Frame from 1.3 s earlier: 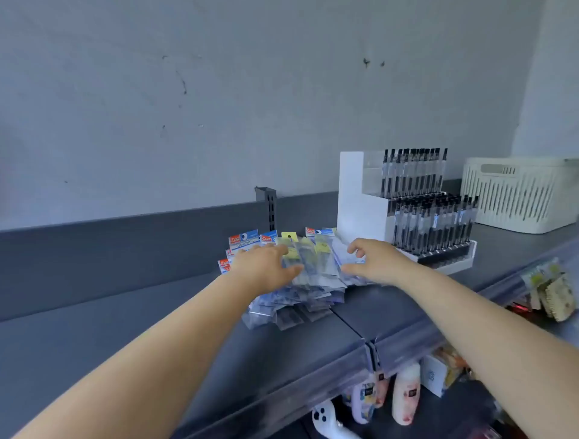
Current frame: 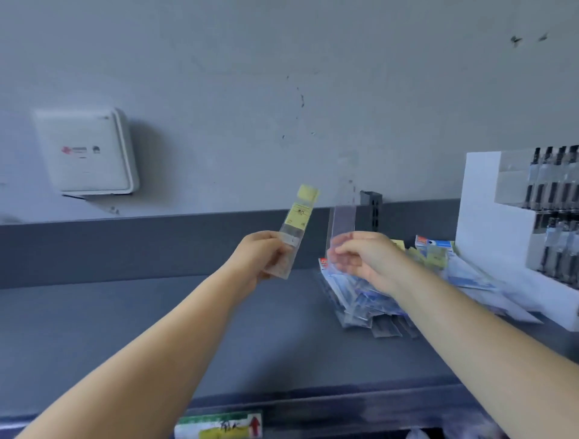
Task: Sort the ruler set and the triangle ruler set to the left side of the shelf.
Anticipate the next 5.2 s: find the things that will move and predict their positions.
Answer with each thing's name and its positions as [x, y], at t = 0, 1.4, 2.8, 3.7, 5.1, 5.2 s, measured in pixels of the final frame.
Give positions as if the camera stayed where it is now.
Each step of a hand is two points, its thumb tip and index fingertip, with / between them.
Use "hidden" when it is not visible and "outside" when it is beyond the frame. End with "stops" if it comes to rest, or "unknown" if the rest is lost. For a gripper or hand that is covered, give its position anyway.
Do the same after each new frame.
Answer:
ruler in yellow-label sleeve: [294, 232] outside stops
clear purple-tinted ruler: [342, 222] outside outside outside outside hidden
triangle ruler set in blue packet: hidden hidden [382, 265] [282, 258] [210, 325] [210, 325]
ruler in yellow-label sleeve: hidden hidden [430, 267] [354, 249] outside [0, 330]
left hand: [285, 251]/[294, 243] outside/[2, 297] [391, 272]/[361, 257] [268, 283]/[268, 277] outside outside
right hand: [337, 255]/[332, 245] [20, 312]/[46, 291] [412, 271]/[437, 271] [349, 285]/[352, 277] outside outside/[11, 315]

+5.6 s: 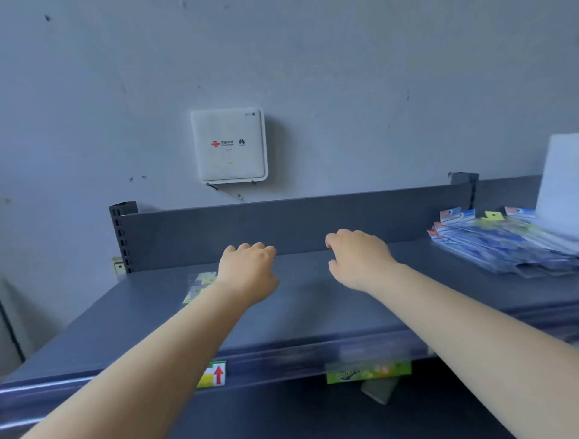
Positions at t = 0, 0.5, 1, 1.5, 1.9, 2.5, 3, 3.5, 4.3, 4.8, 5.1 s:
triangle ruler set in blue packet: [559, 227] [559, 227] [559, 227] [558, 224] [553, 222] outside [546, 225] [399, 277] [387, 281] stops
clear ruler in plain sleeve: hidden hidden hidden hidden hidden [550, 230] [523, 218] [373, 244] hidden hidden hidden
left hand: [268, 266]/[269, 253] [454, 251]/[446, 232] [559, 248]/[533, 233] [566, 231]/[531, 223] [533, 233]/[505, 221] [528, 241]/[508, 234] [468, 240]/[472, 231] [350, 270]/[342, 256] [243, 282]/[240, 259] [433, 254]/[421, 239] [523, 257]/[506, 242]
right hand: [335, 251]/[329, 242] [514, 249]/[506, 237] outside outside [569, 235]/outside outside [559, 249]/[556, 235] [411, 266]/[421, 255] [311, 274]/[307, 264] [495, 252]/[489, 244] outside

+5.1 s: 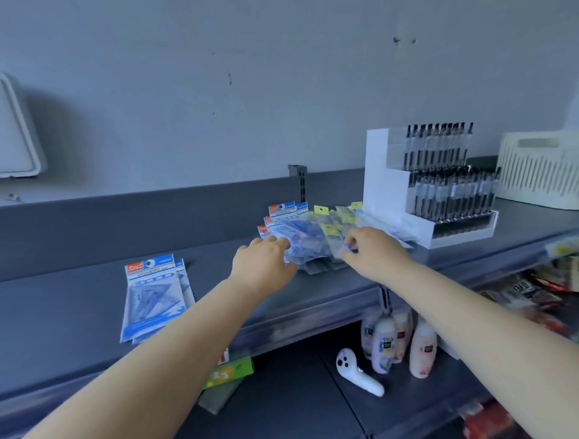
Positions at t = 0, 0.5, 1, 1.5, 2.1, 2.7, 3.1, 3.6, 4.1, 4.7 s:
clear ruler in plain sleeve: hidden [318, 234] [286, 231] [101, 233] outside outside outside hidden hidden hidden
long ruler with yellow hang tab: [331, 233] [339, 232] [321, 209] [190, 204] outside outside stops
left hand: [293, 255]/[288, 240] [317, 248]/[310, 238] [274, 250]/[272, 238] [121, 272]/[108, 253] outside outside [65, 279]/[79, 263] [298, 244]/[298, 233] [327, 223]/[312, 223] [320, 236]/[298, 235]
right hand: [342, 248]/[346, 246] [342, 257]/[356, 251] [319, 250]/[322, 236] [178, 268]/[178, 253] outside outside [122, 277]/[135, 267] [346, 249]/[348, 245] [375, 229]/[381, 225] [372, 237]/[381, 240]

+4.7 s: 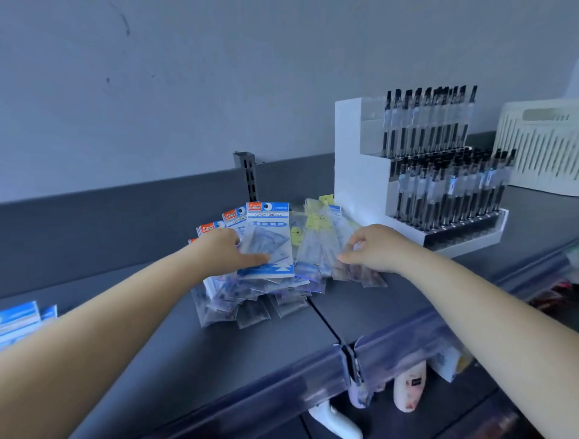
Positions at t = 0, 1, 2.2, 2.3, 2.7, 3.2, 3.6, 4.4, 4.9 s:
triangle ruler set in blue packet: [268, 240] [74, 276] [53, 334] stops
clear ruler in plain sleeve: [342, 246] [220, 259] outside outside stops
pair of yellow-label rulers: hidden hidden hidden hidden hidden hidden hidden [278, 239] [228, 223]
ruler in yellow-label sleeve: hidden hidden hidden hidden hidden hidden hidden [325, 228] [305, 191]
left hand: [267, 256]/[236, 255] [8, 317]/[10, 309] unknown
right hand: [338, 254]/[352, 256] [223, 292]/[212, 271] outside outside unknown

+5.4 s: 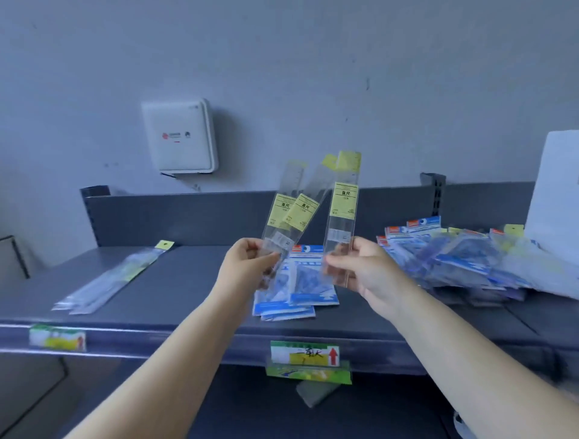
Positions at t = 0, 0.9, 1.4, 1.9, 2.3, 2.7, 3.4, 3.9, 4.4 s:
pair of yellow-label rulers: [289, 217] [94, 280] [84, 278] stops
ruler in yellow-label sleeve: [342, 215] [98, 225] hidden hidden hidden hidden hidden hidden hidden
clear purple-tinted ruler: hidden hidden hidden hidden hidden [420, 250] [398, 225] [253, 235] [101, 242]
ruler in yellow-label sleeve: hidden hidden hidden hidden [504, 259] [505, 253] [473, 217] [298, 227] [130, 244]
left hand: [276, 256]/[271, 251] [66, 268]/[69, 265] [113, 259]/[121, 242] [337, 272]/[337, 251] [415, 267]/[417, 256] [423, 261]/[413, 249] [387, 245]/[396, 235] [249, 256]/[249, 243] [83, 264]/[86, 254]
right hand: [324, 258]/[332, 250] [77, 251]/[97, 244] [146, 262]/[155, 247] [377, 287]/[380, 273] [500, 296]/[503, 288] [502, 254]/[516, 262] [494, 248]/[485, 244] [293, 262]/[293, 252] [113, 272]/[120, 256]

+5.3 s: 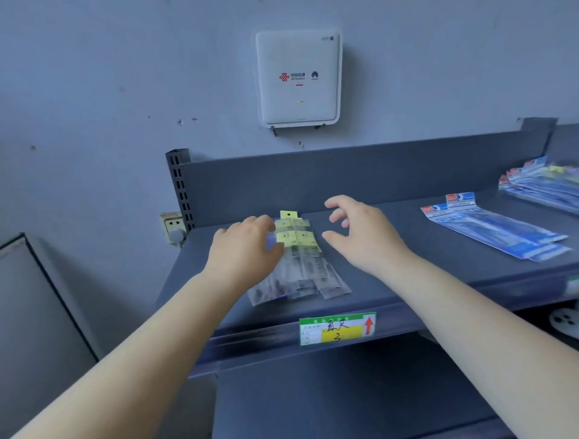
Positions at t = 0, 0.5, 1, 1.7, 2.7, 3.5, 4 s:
triangle ruler set in blue packet: outside outside outside outside [523, 173] [459, 222] [459, 222]
clear ruler in plain sleeve: hidden hidden hidden outside outside [493, 230] [306, 260]
ruler in yellow-label sleeve: hidden hidden hidden outside outside [528, 220] [371, 226]
left hand: [279, 236]/[272, 222] [498, 209]/[486, 200] outside outside [572, 196]/[564, 192] [498, 237]/[470, 215] [311, 263]/[284, 240]
right hand: [324, 226]/[323, 199] [560, 212]/[550, 203] outside outside outside [511, 242]/[509, 238] [370, 241]/[355, 229]

